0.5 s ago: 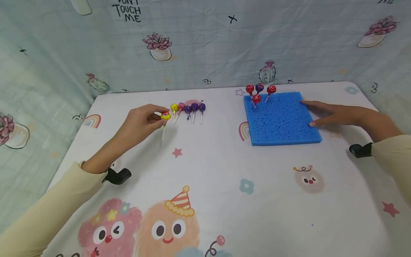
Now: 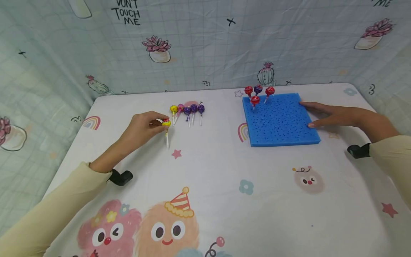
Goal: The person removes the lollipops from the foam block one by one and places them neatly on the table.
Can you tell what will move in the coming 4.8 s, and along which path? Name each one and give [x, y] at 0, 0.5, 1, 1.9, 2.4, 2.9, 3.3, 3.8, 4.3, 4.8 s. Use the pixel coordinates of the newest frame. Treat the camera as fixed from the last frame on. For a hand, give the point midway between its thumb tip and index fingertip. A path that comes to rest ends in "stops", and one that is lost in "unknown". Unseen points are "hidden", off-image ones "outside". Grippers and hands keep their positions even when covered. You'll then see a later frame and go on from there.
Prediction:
yellow lollipop: [166, 124] [169, 126] [171, 130] [172, 131] [174, 129] [175, 132] stops
left hand: [165, 124] [168, 126] [169, 127] [169, 130] [170, 130] [170, 123] [180, 108] [219, 100] [247, 80] [259, 84]

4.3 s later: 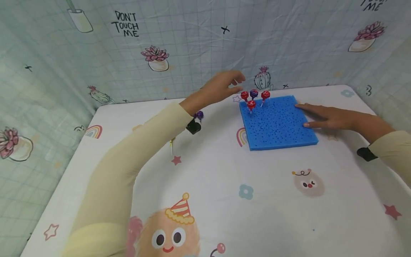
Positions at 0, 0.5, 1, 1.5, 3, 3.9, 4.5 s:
purple lollipop: [254, 94] [254, 94] [254, 93] [254, 92] [253, 73] [218, 89] [190, 111]
left hand: [243, 85] [255, 88] [255, 94] [255, 92] [254, 72] [217, 87] [190, 110]

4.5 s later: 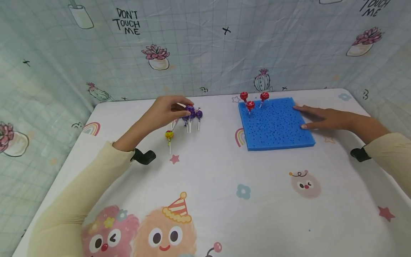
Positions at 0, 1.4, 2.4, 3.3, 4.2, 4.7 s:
purple lollipop: [190, 111] [180, 125] [176, 132] stops
left hand: [190, 110] [179, 127] [174, 132] [173, 132] [190, 121] [230, 109]

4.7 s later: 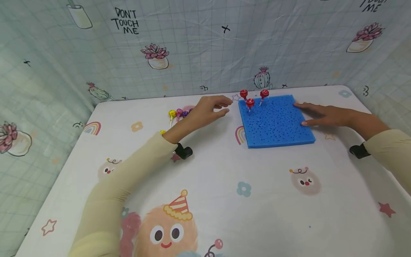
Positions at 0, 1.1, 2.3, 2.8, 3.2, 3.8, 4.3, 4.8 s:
red lollipop: [250, 103] [251, 103] [255, 101] [253, 97] [240, 95] [211, 98] [201, 98] [194, 107]
left hand: [229, 107] [254, 104] [256, 102] [255, 97] [242, 96] [214, 98] [203, 98] [194, 108]

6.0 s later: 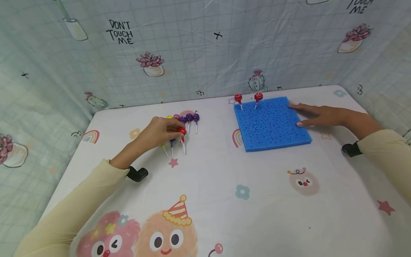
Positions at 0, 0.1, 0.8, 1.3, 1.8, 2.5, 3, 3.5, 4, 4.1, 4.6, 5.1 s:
red lollipop: [238, 98] [238, 98] [238, 98] [238, 98] [238, 98] [238, 98] [238, 98] [238, 98] [239, 96] [239, 96] [239, 93] [234, 87]
left hand: [182, 133] [183, 135] [185, 137] [182, 135] [181, 135] [181, 130] [209, 114] [232, 98] [240, 96] [241, 96] [240, 93] [234, 87]

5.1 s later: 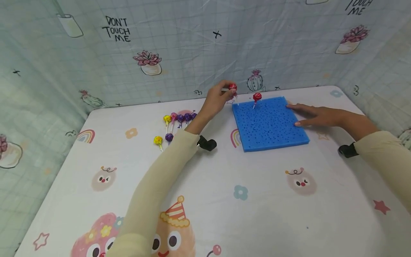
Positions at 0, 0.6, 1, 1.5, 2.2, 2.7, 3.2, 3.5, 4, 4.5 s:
red lollipop: [232, 87] [219, 92] [200, 104] [175, 119] [176, 130] [179, 133] [180, 134] [180, 133] [183, 132] [184, 130]
left hand: [233, 87] [220, 92] [201, 104] [175, 121] [177, 132] [180, 134] [180, 136] [180, 135] [181, 134] [183, 131]

